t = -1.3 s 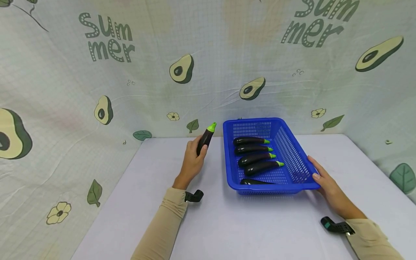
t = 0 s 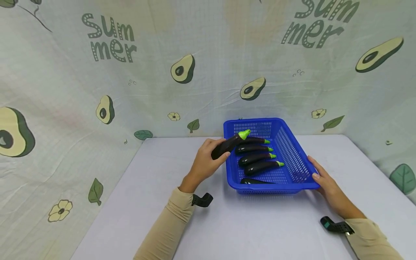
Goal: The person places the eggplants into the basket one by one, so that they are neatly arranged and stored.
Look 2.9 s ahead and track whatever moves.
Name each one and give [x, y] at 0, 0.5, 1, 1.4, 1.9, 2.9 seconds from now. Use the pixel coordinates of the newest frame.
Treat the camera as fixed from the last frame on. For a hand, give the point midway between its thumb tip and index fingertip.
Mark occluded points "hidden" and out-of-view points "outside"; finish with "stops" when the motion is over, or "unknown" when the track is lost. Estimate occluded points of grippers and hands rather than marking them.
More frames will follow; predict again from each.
dark purple eggplant with green stem: [229, 144] [246, 149] [260, 149] [265, 154] [265, 165] [266, 165]
left hand: [229, 148] [243, 153] [257, 153] [263, 156] [266, 164] [268, 166]

